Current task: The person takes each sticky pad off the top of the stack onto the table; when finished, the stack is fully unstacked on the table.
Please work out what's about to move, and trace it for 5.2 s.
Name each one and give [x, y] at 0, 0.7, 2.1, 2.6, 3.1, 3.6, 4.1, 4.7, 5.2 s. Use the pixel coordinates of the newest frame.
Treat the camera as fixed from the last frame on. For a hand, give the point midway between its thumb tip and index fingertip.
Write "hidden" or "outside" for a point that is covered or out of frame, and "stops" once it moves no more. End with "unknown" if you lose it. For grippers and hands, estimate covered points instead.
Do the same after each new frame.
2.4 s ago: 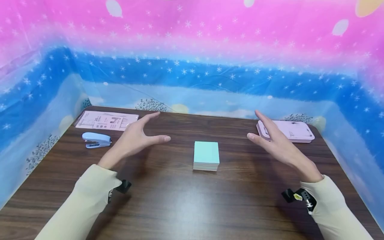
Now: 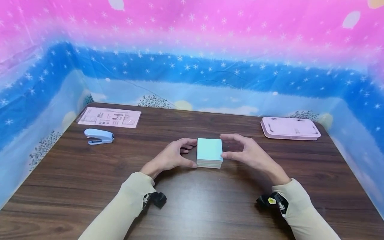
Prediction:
mint green sticky pad: [209, 149] [209, 149] hidden [210, 150] [210, 150] [211, 149] [214, 146] [220, 130] [214, 118]

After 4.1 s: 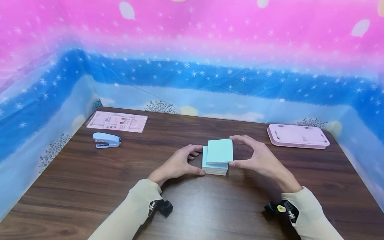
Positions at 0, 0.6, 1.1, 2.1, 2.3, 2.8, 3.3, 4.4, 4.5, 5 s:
mint green sticky pad: [220, 151] [226, 136] [220, 123] [202, 115] [199, 115] [194, 117] [191, 120] [189, 124] stops
right hand: [225, 149] [230, 134] [224, 122] [205, 113] [202, 113] [196, 115] [192, 117] [193, 123] [193, 122] [199, 120]

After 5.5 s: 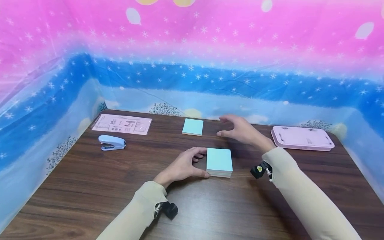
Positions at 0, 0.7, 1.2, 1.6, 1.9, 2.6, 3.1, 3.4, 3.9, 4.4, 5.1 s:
light blue sticky pad: [219, 160] [219, 160] [219, 160] [219, 160] [219, 160] [219, 159] [220, 159] [220, 159] [220, 157] [222, 155] [223, 153]
right hand: [213, 125] [225, 137] [226, 145] [226, 149] [225, 153] [224, 157] [224, 157] [224, 157] [225, 155] [226, 153] [227, 150]

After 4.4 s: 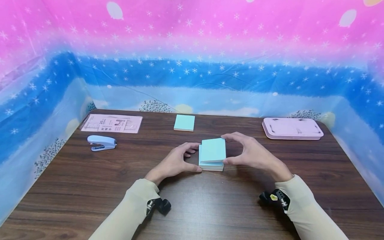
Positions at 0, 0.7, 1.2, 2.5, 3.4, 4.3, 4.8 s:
light blue sticky pad: [213, 150] [214, 148] [215, 140] [207, 123] stops
right hand: [217, 147] [218, 145] [219, 138] [209, 120] [208, 122] [212, 124] [218, 127]

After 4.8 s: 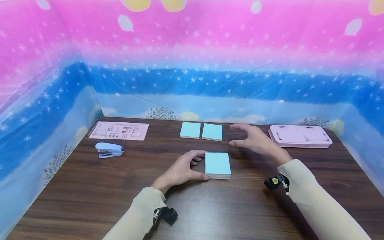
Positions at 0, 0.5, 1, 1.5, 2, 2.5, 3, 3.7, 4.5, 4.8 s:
right hand: [225, 134] [227, 143] [229, 155] [230, 160] [226, 161] [221, 160] [221, 160] [222, 161] [225, 159] [225, 158]

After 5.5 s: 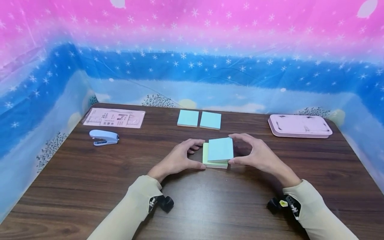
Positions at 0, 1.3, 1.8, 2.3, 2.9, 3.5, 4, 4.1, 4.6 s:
light blue sticky pad: [220, 149] [231, 121] [233, 118] [233, 117] [232, 119] [233, 121] stops
right hand: [224, 147] [233, 120] [234, 116] [233, 116] [232, 117] [233, 119] stops

